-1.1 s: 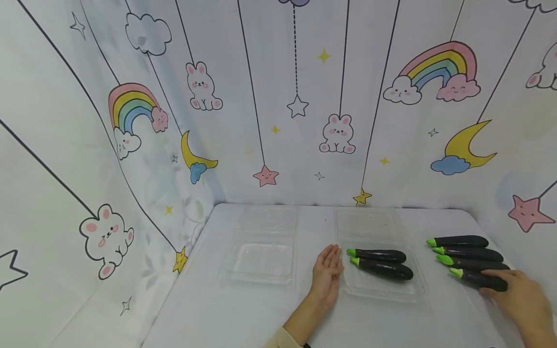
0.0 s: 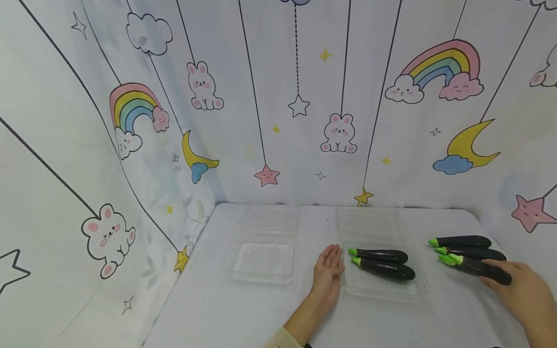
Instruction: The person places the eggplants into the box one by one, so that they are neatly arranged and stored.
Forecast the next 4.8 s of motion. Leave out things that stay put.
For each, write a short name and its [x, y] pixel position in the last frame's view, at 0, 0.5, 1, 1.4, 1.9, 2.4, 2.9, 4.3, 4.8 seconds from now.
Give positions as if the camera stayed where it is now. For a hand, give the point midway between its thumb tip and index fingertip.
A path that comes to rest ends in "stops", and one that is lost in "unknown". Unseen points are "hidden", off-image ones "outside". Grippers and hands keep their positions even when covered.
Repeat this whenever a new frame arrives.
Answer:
dark purple eggplant with green stem: [483, 270] [473, 264] [459, 259] [444, 258] [426, 258] [411, 260] [397, 261] [379, 276] [380, 280]
right hand: [492, 277] [479, 269] [465, 263] [450, 261] [430, 262] [416, 264] [401, 265] [380, 281] [380, 284]

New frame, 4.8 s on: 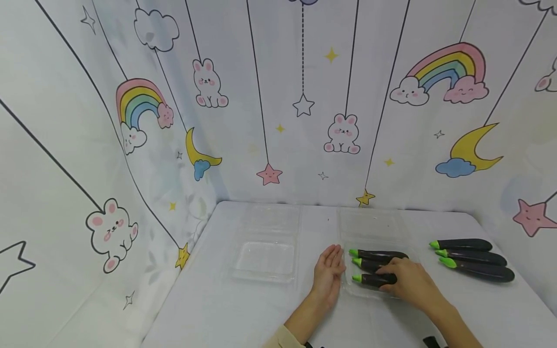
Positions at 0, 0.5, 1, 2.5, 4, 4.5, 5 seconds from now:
left hand: [342, 257] [342, 257] [342, 256] [339, 225] [339, 228] stops
right hand: [382, 285] [384, 287] [383, 278] [423, 230] [419, 234] [419, 240] [413, 242]

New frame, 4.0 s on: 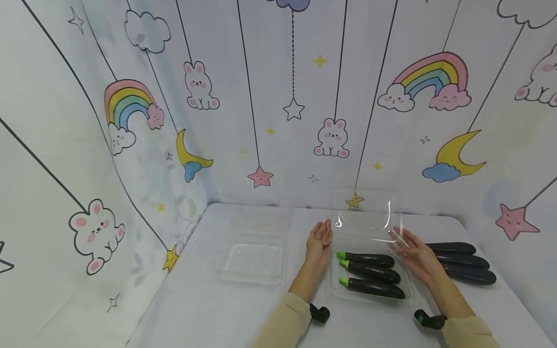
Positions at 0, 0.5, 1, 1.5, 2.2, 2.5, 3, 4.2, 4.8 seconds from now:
clear plastic clamshell box: [368, 256] [370, 260] [371, 266] [371, 267] [370, 269] [369, 271] [370, 272] stops
left hand: [328, 231] [329, 232] [330, 233] [331, 234] [329, 234] [327, 235] [326, 246] [331, 285] [335, 294]

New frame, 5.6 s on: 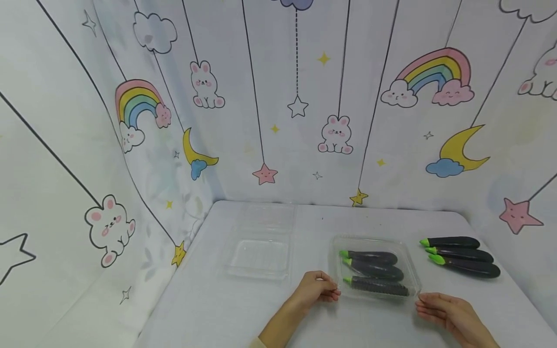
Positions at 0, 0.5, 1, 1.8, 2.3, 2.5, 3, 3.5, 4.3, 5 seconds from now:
dark purple eggplant with green stem: [378, 285] [379, 282] [381, 269] [389, 253] stops
clear plastic clamshell box: [375, 268] [376, 265] [378, 254] [386, 239] stops
left hand: [340, 287] [341, 284] [346, 272] [355, 255] [343, 253] [336, 250] [301, 234] [251, 230] [226, 242] [231, 244]
right hand: [425, 298] [424, 294] [426, 278] [434, 264] [452, 266] [464, 266] [472, 267] stops

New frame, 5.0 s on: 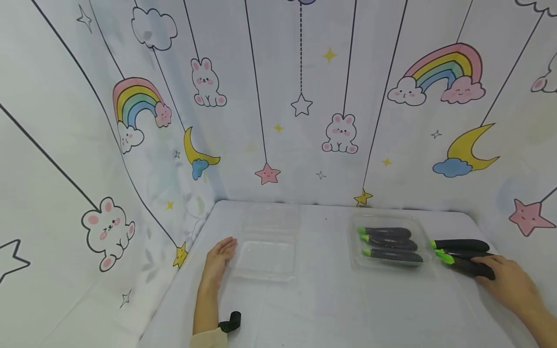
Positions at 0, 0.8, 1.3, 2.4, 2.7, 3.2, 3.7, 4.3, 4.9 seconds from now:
clear plastic clamshell box: [267, 246] [278, 248] [283, 248] [291, 251] [293, 252] [298, 253] [300, 253] stops
dark purple eggplant with green stem: [470, 267] [474, 252] [455, 241] [388, 240] [376, 239] [355, 241] [342, 240] [326, 240] [312, 244]
left hand: [233, 245] [245, 246] [248, 247] [258, 248] [260, 249] [265, 251] stops
right hand: [483, 272] [487, 258] [462, 244] [393, 244] [382, 243] [360, 244] [348, 243] [331, 243] [317, 247]

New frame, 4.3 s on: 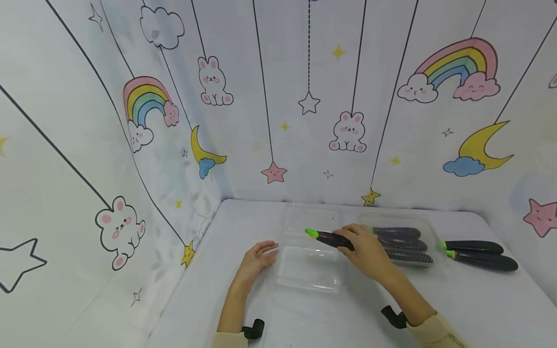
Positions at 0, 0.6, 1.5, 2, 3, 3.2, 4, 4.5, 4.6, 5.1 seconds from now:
dark purple eggplant with green stem: [334, 240] [320, 244] [314, 249] stops
right hand: [339, 243] [325, 246] [318, 251] [321, 252] [338, 244] [350, 239] [394, 236] [423, 235] [428, 235] [452, 240]

